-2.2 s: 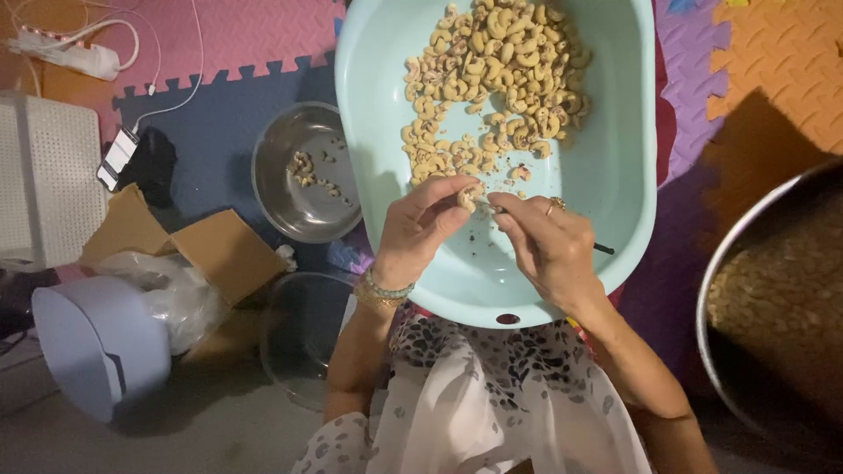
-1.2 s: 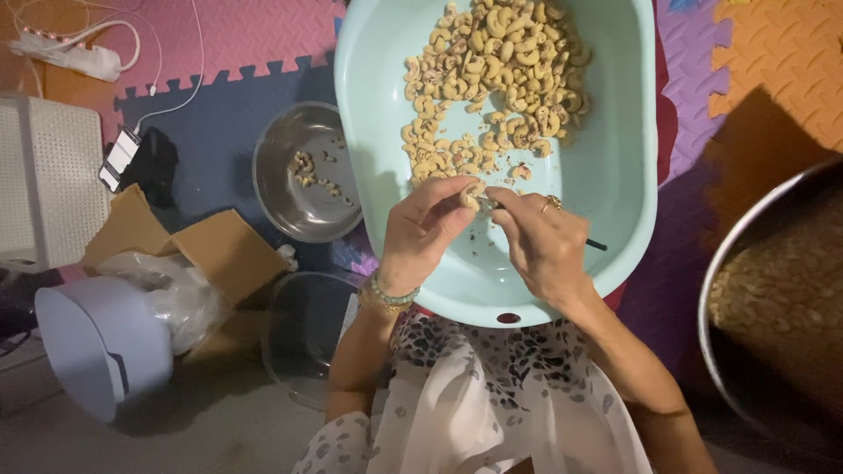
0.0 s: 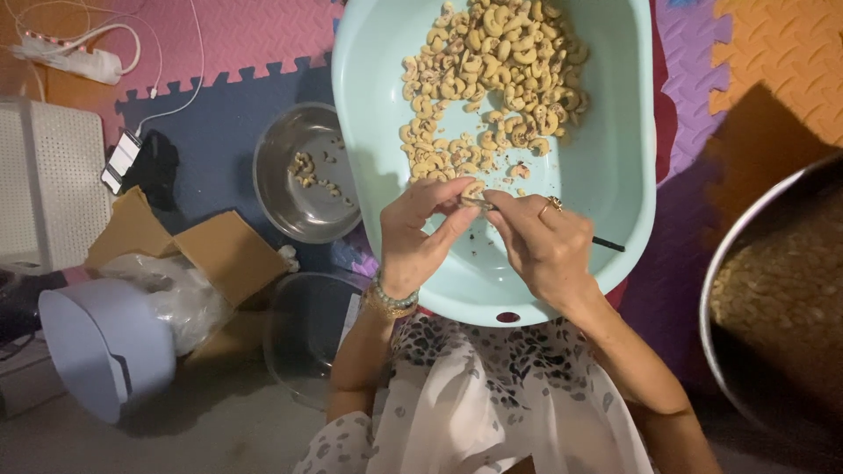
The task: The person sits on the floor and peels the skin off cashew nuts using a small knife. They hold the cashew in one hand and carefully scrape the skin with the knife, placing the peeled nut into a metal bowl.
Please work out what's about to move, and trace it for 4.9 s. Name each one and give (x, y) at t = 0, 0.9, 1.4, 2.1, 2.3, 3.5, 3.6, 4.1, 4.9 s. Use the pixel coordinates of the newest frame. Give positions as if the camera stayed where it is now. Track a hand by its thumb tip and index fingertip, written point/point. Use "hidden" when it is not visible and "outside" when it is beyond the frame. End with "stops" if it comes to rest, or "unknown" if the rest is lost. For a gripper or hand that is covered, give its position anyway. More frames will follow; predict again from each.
small black-handled knife: (544, 222) (530, 211) (528, 209) (531, 206) (533, 206) (543, 222) (544, 222) (547, 218) (532, 221)
whole cashew nut: (470, 195) (479, 201) (476, 204) (486, 206) (487, 211) (468, 201) (468, 201) (465, 212) (464, 196)
left hand: (478, 207)/(471, 178) (471, 212)/(483, 184) (465, 207)/(483, 187) (482, 214)/(488, 178) (480, 218)/(492, 187) (464, 216)/(466, 192) (462, 216)/(465, 192) (456, 220)/(461, 204) (457, 211)/(457, 190)
right hand: (495, 206)/(492, 200) (491, 212)/(494, 194) (507, 204)/(499, 185) (501, 199)/(504, 189) (499, 203)/(502, 194) (495, 214)/(490, 204) (495, 211)/(490, 203) (494, 204)/(488, 197) (486, 210)/(482, 200)

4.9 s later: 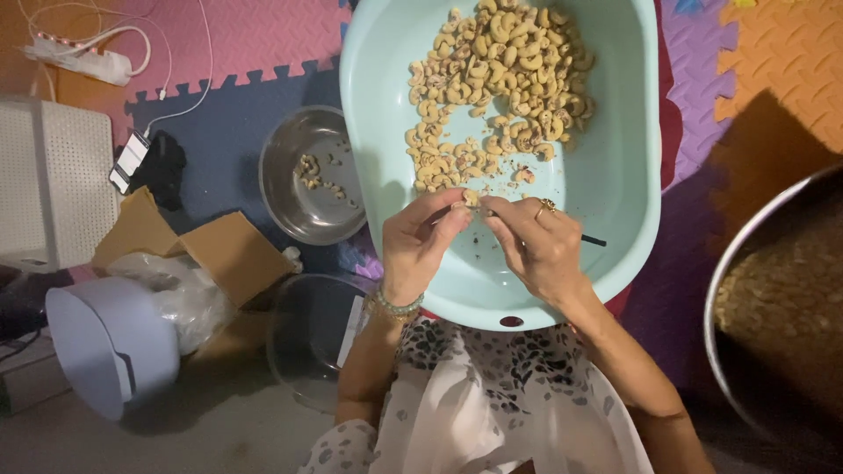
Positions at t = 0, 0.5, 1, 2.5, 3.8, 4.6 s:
small black-handled knife: (536, 224) (541, 223) (526, 217) (538, 215) (536, 218) (515, 230)
whole cashew nut: (469, 199) (470, 201) (477, 218) (494, 222) (483, 213) (476, 204)
left hand: (462, 214)/(462, 192) (464, 218)/(463, 198) (466, 218)/(471, 203) (481, 233)/(485, 215) (474, 221)/(484, 199) (467, 210)/(475, 189)
right hand: (490, 213)/(487, 203) (492, 211)/(489, 203) (488, 218)/(486, 196) (501, 227)/(502, 214) (502, 220)/(500, 206) (488, 206)/(487, 219)

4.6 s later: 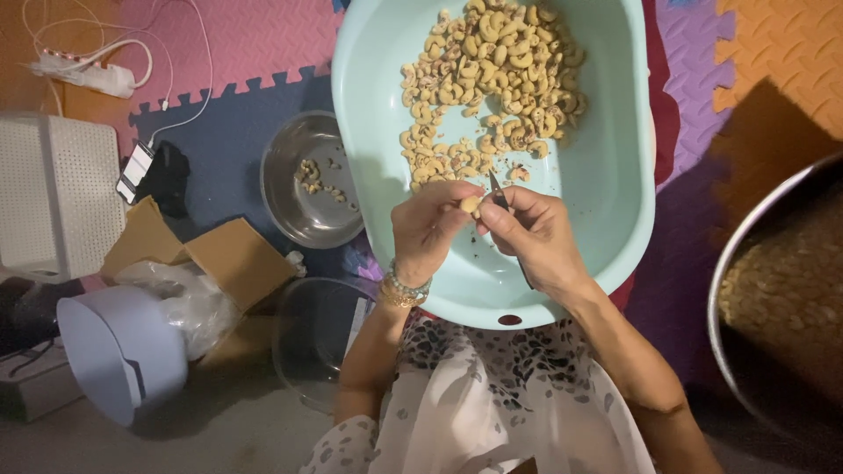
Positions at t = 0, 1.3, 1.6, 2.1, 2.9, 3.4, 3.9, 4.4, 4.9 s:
small black-handled knife: (511, 229) (543, 225) (542, 224) (532, 219) stops
left hand: (462, 210)/(470, 189) (449, 196)/(456, 181) (453, 198)/(455, 181) (449, 195)/(456, 182) (458, 210)/(453, 181) (455, 218)/(450, 188) stops
right hand: (483, 206)/(483, 218) (496, 214)/(491, 205) (499, 212)/(492, 203) (492, 211)/(484, 202) (491, 214)/(477, 206) stops

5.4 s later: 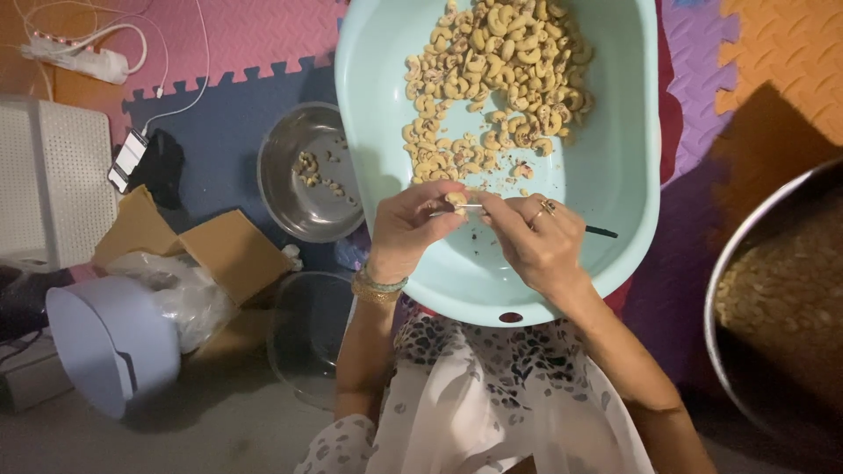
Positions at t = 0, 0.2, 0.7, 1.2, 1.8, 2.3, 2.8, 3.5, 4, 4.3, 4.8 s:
small black-handled knife: (539, 217) (550, 212) (562, 199) (554, 198) (546, 201) (542, 213) (541, 230) (545, 225) (543, 223) (533, 222) (521, 214)
whole cashew nut: (456, 200) (400, 192) hidden hidden hidden hidden hidden hidden hidden hidden hidden
whole cashew nut: hidden hidden hidden hidden (510, 185) (489, 191) (478, 198) (470, 208) (465, 210) (464, 205) (473, 206)
left hand: (456, 223)/(455, 190) (407, 199)/(401, 178) (345, 136)/(327, 113) (459, 98)/(458, 88) (499, 197)/(508, 172) (483, 203)/(489, 173) (472, 213)/(478, 185) (469, 224)/(474, 195) (466, 224)/(466, 195) (469, 218)/(464, 190) (480, 213)/(470, 191)
right hand: (491, 205)/(482, 201) (523, 208)/(515, 188) (544, 188)/(534, 168) (533, 188)/(525, 172) (502, 198)/(512, 182) (510, 211)/(505, 191) (505, 222)/(492, 214) (495, 221)/(488, 213) (492, 211)/(489, 206) (503, 211)/(490, 208) (484, 205)/(483, 206)

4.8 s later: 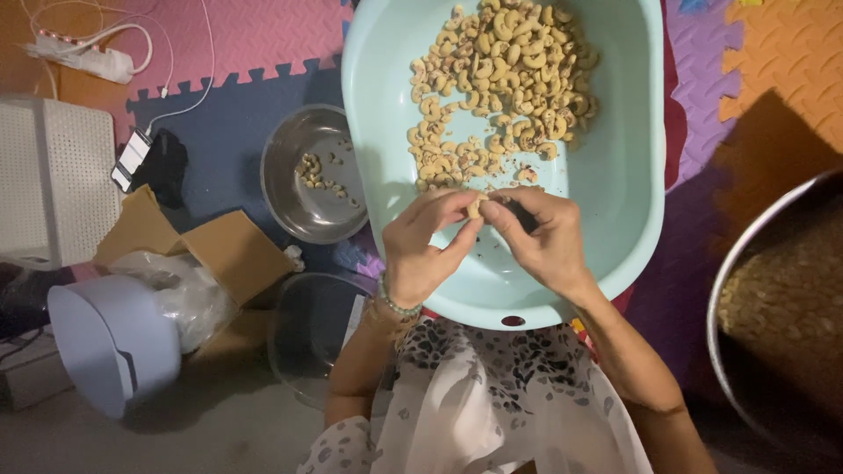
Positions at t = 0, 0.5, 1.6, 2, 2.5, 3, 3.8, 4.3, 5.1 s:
small black-handled knife: (524, 216) (524, 212) (529, 218) (528, 214) (535, 218) (538, 232) (536, 230) (550, 224) (522, 222)
left hand: (483, 214)/(474, 191) (480, 214)/(483, 198) (484, 226)/(477, 201) (476, 226)/(473, 195) (471, 240)/(471, 204) (464, 222)/(467, 197) (468, 235)/(466, 201) (459, 229)/(460, 197) (465, 232)/(472, 202)
right hand: (487, 205)/(486, 207) (487, 215)/(490, 218) (492, 215)/(488, 215) (486, 225)/(487, 211) (493, 225)/(507, 234) (492, 225)/(482, 215) (494, 219)/(483, 218) (489, 220)/(485, 214) (483, 226)/(481, 220)

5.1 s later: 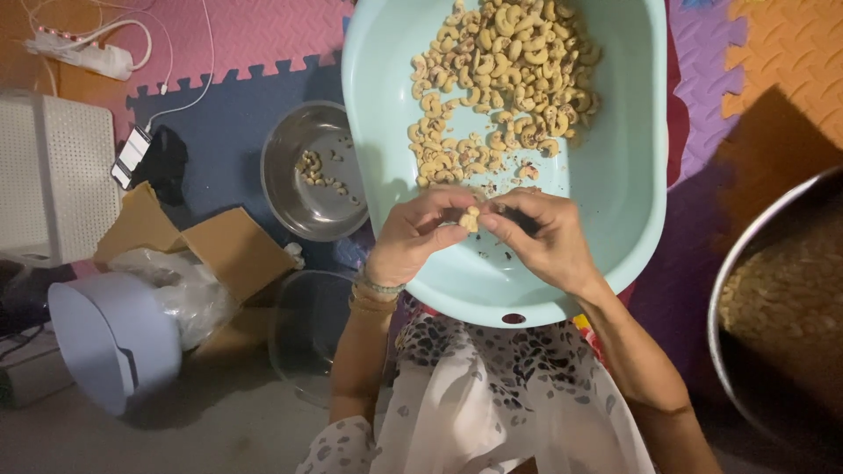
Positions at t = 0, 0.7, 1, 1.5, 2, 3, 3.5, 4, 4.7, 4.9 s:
small black-handled knife: (524, 220) (526, 221) (561, 206) (588, 198) (596, 199) (602, 198) (599, 201) (598, 201) (577, 178) (580, 180)
pile of cashew nuts: (506, 76) (506, 76) (506, 76) (508, 73) (528, 60) (505, 55) (506, 51) stops
left hand: (467, 230)/(474, 200) (468, 222)/(468, 197) (339, 185)/(325, 168) (506, 229)/(494, 164) (525, 67)/(541, 15) (451, 224)/(446, 224) (467, 99)/(469, 104) (484, 95)/(490, 91) (521, 167)/(524, 148) (524, 172)/(527, 160)
right hand: (485, 224)/(483, 218) (486, 219)/(484, 222) (548, 173)/(539, 178) (595, 161)/(581, 160) (603, 165)/(592, 164) (609, 159)/(595, 164) (606, 162)/(593, 167) (601, 161)/(588, 166) (537, 168)/(543, 151) (543, 171)/(547, 158)

